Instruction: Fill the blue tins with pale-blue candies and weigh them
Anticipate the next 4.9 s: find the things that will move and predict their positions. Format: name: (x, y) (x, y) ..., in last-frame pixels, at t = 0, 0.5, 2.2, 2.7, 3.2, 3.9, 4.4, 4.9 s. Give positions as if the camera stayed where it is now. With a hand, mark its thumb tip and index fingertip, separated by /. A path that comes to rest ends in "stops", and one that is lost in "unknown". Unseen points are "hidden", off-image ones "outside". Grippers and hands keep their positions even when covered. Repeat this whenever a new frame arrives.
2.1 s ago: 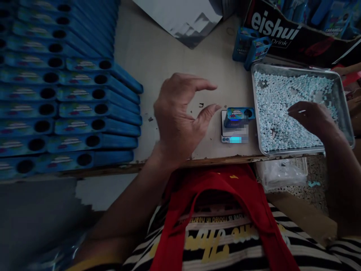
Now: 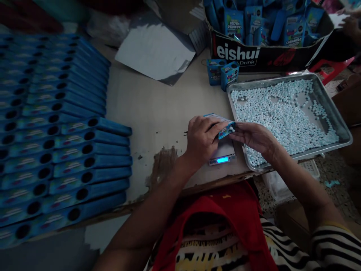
blue candy tin: (222, 128) (212, 122) (115, 121) (102, 118) (83, 114) stops
blue candy tin: (230, 75) (230, 75) (221, 140) (218, 139) stops
left hand: (217, 132)/(229, 124) (218, 127)/(211, 117) (116, 118)/(105, 100) (130, 139)/(122, 118) (168, 162)/(172, 154) (214, 147)/(205, 128) (203, 151)/(200, 135) (199, 149)/(196, 133)
right hand: (235, 125)/(233, 123) (242, 121)/(239, 117) (227, 140)/(230, 143) (251, 132)/(251, 119) (267, 114)/(269, 117) (248, 128)/(253, 124) (232, 132)/(225, 137) (227, 133)/(221, 135)

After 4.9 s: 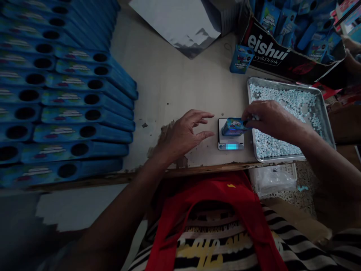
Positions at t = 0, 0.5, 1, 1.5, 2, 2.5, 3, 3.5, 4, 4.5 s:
blue candy tin: (235, 126) (235, 126) (235, 126) (235, 126) (235, 126) (235, 126) (235, 126) (235, 126) (264, 113) (249, 107)
left hand: (214, 132)/(213, 116) (216, 125)/(216, 112) (223, 122)/(235, 120) (228, 125)/(236, 128) (244, 110)/(242, 109) (215, 108)/(212, 105) (201, 113)/(198, 111) (216, 127)/(213, 109) (253, 117)/(261, 117) (245, 116)/(236, 103)
right hand: (247, 122)/(241, 122) (249, 117)/(243, 119) (258, 107)/(258, 106) (259, 105)/(258, 106) (256, 102)/(260, 101) (252, 116)/(244, 119) (251, 117)/(244, 120) (265, 121)/(260, 120) (271, 107)/(261, 117) (265, 118)/(263, 118)

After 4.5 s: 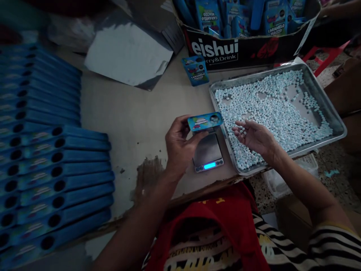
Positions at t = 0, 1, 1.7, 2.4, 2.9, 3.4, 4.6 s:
blue candy tin: (205, 122) (197, 149) (197, 149) (116, 96) (39, 117) hidden (34, 126)
blue candy tin: (196, 71) (196, 71) (196, 71) (196, 71) (194, 70) (207, 150) (201, 150)
left hand: (208, 132)/(194, 120) (156, 166)/(149, 152) (178, 152)/(169, 140) (132, 108)/(118, 84) (65, 117)/(79, 107) (107, 140)/(104, 116) (172, 166)/(177, 152)
right hand: (240, 121)/(237, 122) (202, 142)/(205, 129) (254, 121)/(254, 118) (217, 93)/(218, 82) (200, 69)/(207, 71) (218, 152)/(216, 154) (249, 131)/(254, 129)

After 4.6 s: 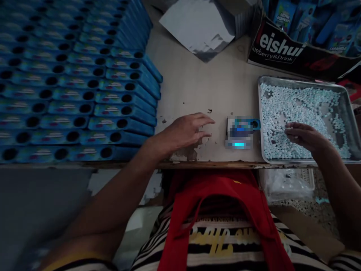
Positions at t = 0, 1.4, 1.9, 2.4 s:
left hand: (211, 133)/(215, 124) (221, 124)/(219, 116) (233, 127)/(228, 113) (239, 133)/(238, 108)
right hand: (284, 128)/(287, 128) (302, 118)/(308, 123) (275, 114)/(273, 116) (258, 119)/(256, 117)

